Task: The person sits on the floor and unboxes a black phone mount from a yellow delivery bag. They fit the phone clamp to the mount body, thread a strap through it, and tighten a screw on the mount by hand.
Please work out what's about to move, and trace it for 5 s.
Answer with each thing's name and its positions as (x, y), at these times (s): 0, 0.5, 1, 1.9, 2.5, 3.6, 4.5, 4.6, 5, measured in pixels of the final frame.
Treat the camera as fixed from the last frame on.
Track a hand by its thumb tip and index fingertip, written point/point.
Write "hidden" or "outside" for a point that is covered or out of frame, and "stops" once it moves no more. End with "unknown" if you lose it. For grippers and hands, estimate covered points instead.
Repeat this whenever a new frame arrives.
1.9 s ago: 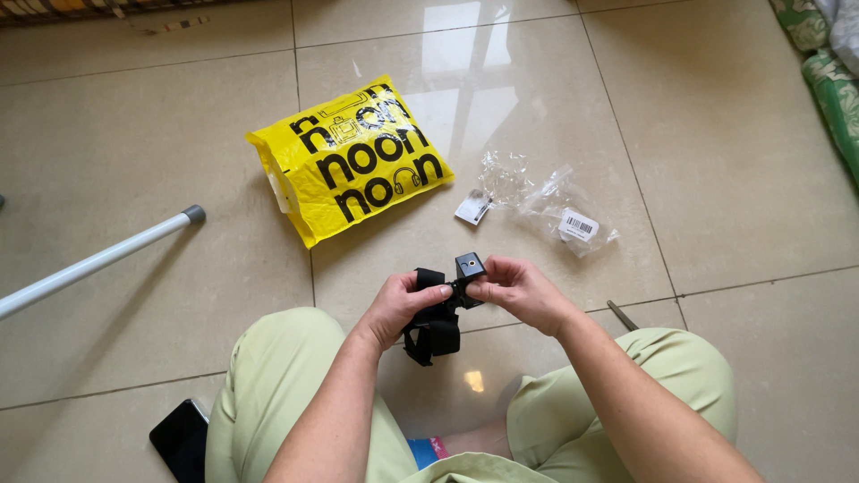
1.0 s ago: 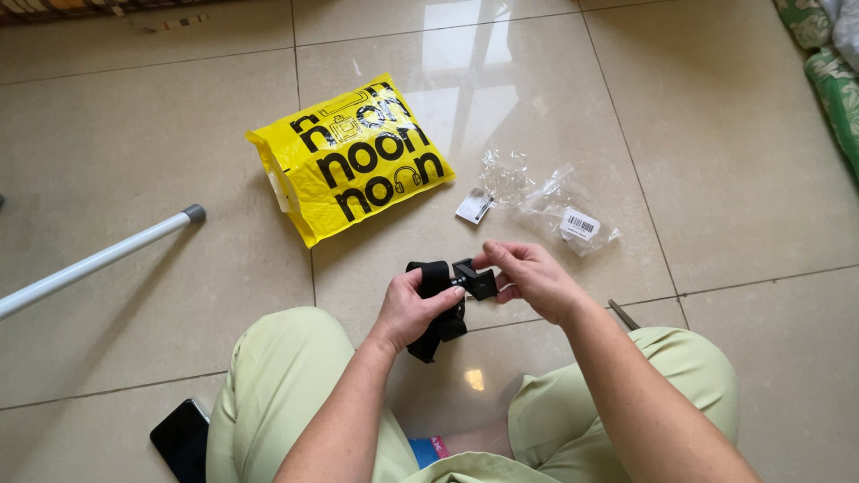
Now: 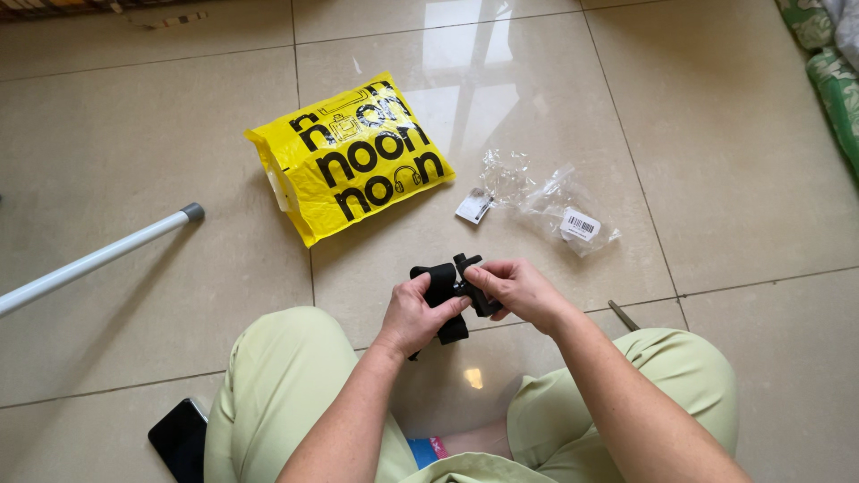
black head strap mount: (443, 306) (450, 308) (442, 327) (451, 310) (453, 314) (450, 297) (453, 335) (446, 329) (451, 325)
black phone clamp: (475, 283) (483, 288) (464, 270) (471, 275) (469, 268) (469, 271) stops
left hand: (467, 302)/(453, 294) (469, 301)/(453, 300) (453, 284)/(464, 297) (468, 296)/(449, 302) (468, 285)/(447, 303) (461, 284)/(453, 273) (449, 279)/(473, 285) (449, 277)/(473, 284) (469, 295)/(473, 286)
right hand: (471, 271)/(466, 282) (484, 257)/(482, 285) (477, 283)/(465, 267) (475, 270)/(467, 277) (489, 266)/(462, 258) (480, 302)/(484, 280) (497, 261)/(473, 264) (499, 260)/(475, 266) (475, 279)/(464, 276)

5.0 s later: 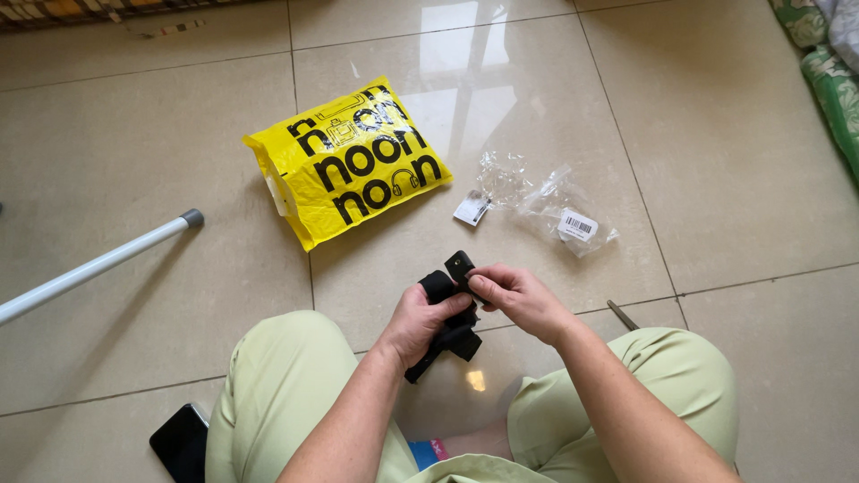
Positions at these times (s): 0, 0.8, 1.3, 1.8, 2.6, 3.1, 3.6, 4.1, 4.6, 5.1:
black head strap mount: (451, 327) (449, 307) (449, 324) (462, 331) (459, 333) (456, 319) (458, 324) (461, 322) (460, 321) (458, 332)
black phone clamp: (462, 271) (461, 272) (469, 269) (487, 271) (482, 276) (491, 267) (486, 269) (482, 269) (487, 269) (475, 265)
left hand: (469, 297)/(472, 288) (472, 302)/(455, 301) (452, 282)/(460, 277) (477, 309)/(467, 291) (472, 325)/(456, 313) (468, 299)/(464, 311) (465, 309)/(459, 322) (465, 305)/(471, 318) (452, 291)/(471, 284) (458, 282)/(469, 293)
right hand: (474, 281)/(463, 277) (466, 278)/(463, 293) (487, 284)/(465, 276) (495, 268)/(471, 273) (467, 288)/(459, 280) (485, 263)/(475, 268) (474, 272)/(468, 278) (468, 275)/(472, 285) (484, 255)/(480, 275) (465, 265)/(471, 279)

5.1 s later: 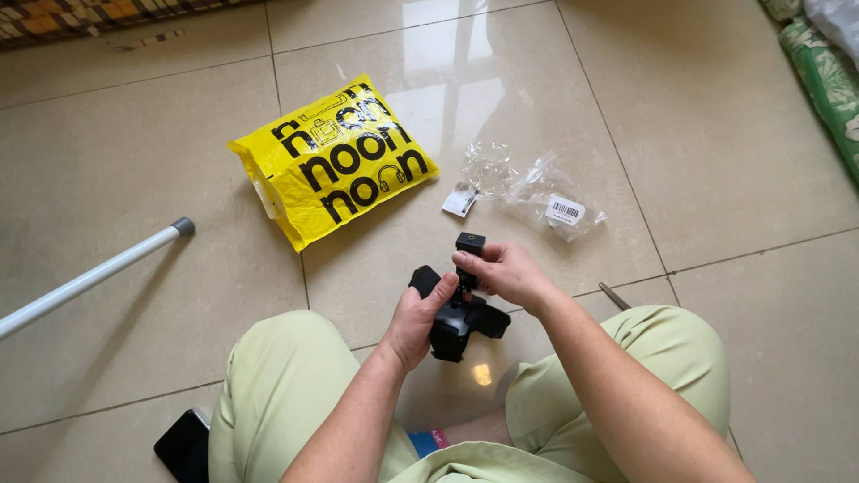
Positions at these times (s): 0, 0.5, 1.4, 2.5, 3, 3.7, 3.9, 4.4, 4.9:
black head strap mount: (454, 323) (450, 319) (454, 319) (453, 320) (443, 311) stops
black phone clamp: (468, 256) (466, 261) (453, 256) (447, 254) (431, 247) (427, 245) (428, 247) (423, 253) (429, 248)
black thumb screw: hidden hidden hidden (479, 283) (492, 274) (479, 270) (469, 273) stops
left hand: (451, 274)/(463, 284) (448, 285)/(463, 294) (456, 299)/(454, 291) (456, 302)/(450, 262) (442, 289)/(440, 260) (441, 287)/(438, 256) (441, 288)/(441, 260) (438, 291)/(439, 253) (440, 285)/(434, 263)
right hand: (458, 257)/(466, 271) (455, 265)/(461, 276) (473, 241)/(453, 252) (482, 288)/(478, 271) (494, 275)/(498, 268) (495, 271)/(490, 258) (480, 280)/(478, 261) (473, 284)/(472, 272) (471, 281)/(472, 265)

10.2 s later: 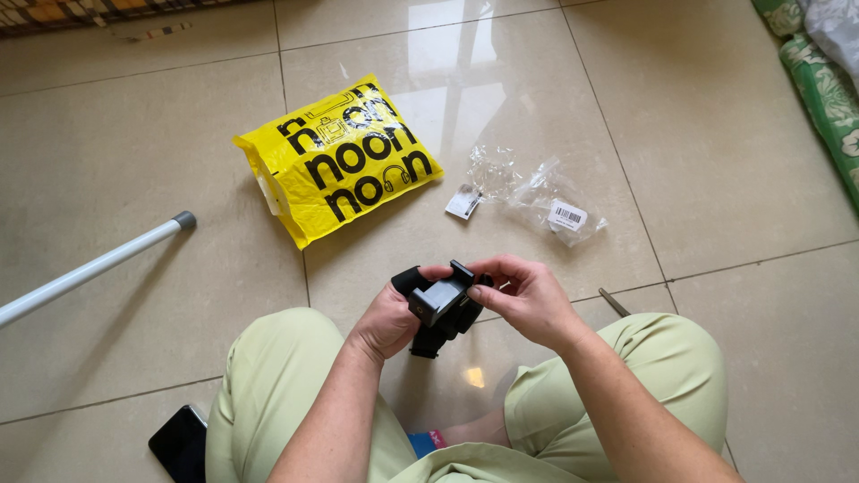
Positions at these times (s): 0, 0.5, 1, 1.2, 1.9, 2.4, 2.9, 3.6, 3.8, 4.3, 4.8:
black head strap mount: (438, 325) (440, 319) (437, 331) (441, 326) (426, 283) (426, 288) (431, 294) (441, 309) (444, 309) stops
black phone clamp: (442, 293) (442, 271) (462, 280) (469, 278) (472, 278) (469, 275) (472, 272) (473, 276) stops
black thumb screw: (485, 280) (478, 283) (487, 319) (496, 318) (507, 325) (515, 318) (526, 306) (515, 313) stops
left hand: (438, 309)/(448, 273) (443, 297)/(447, 263) (450, 308)/(454, 284) (449, 306)/(449, 280) (451, 292)/(456, 258) (452, 293)/(450, 258) (464, 294)/(439, 248) (434, 281)/(450, 272) (453, 277)/(454, 275) (448, 275)/(451, 277) (438, 267)/(445, 305)
right hand: (472, 293)/(465, 271) (487, 271)/(479, 264) (470, 297)/(467, 283) (473, 291)/(472, 276) (475, 292)/(477, 277) (481, 284)/(476, 275) (504, 258)/(482, 267) (502, 259)/(487, 275) stops

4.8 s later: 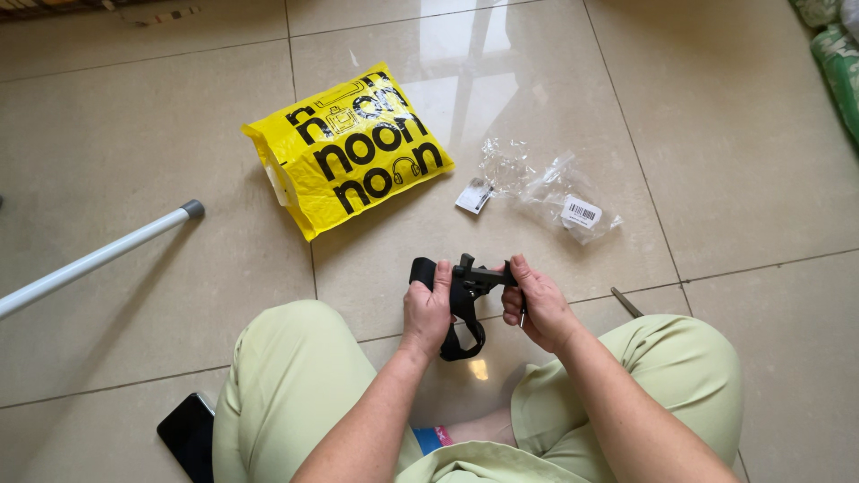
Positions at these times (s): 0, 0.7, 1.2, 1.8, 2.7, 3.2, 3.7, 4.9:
black phone clamp: (486, 275) (487, 277) (483, 278) (482, 271) (473, 262) (464, 264) (469, 265) (469, 275)
black thumb screw: (522, 313) (525, 314) (518, 317) (509, 306) (508, 288) hidden hidden hidden
left hand: (447, 262)/(453, 300) (460, 270)/(458, 274) (473, 287)/(469, 270) (456, 272)/(451, 263) (447, 273)/(450, 264) (470, 277)/(450, 275) (465, 276)/(460, 269) (455, 285)/(458, 273)
right hand: (518, 255)/(494, 275) (519, 256)/(500, 277) (512, 256)/(497, 281) (507, 244)/(508, 278) (506, 252)/(510, 263) (471, 269)/(471, 270) (489, 269)/(478, 262) (497, 294)/(479, 267)

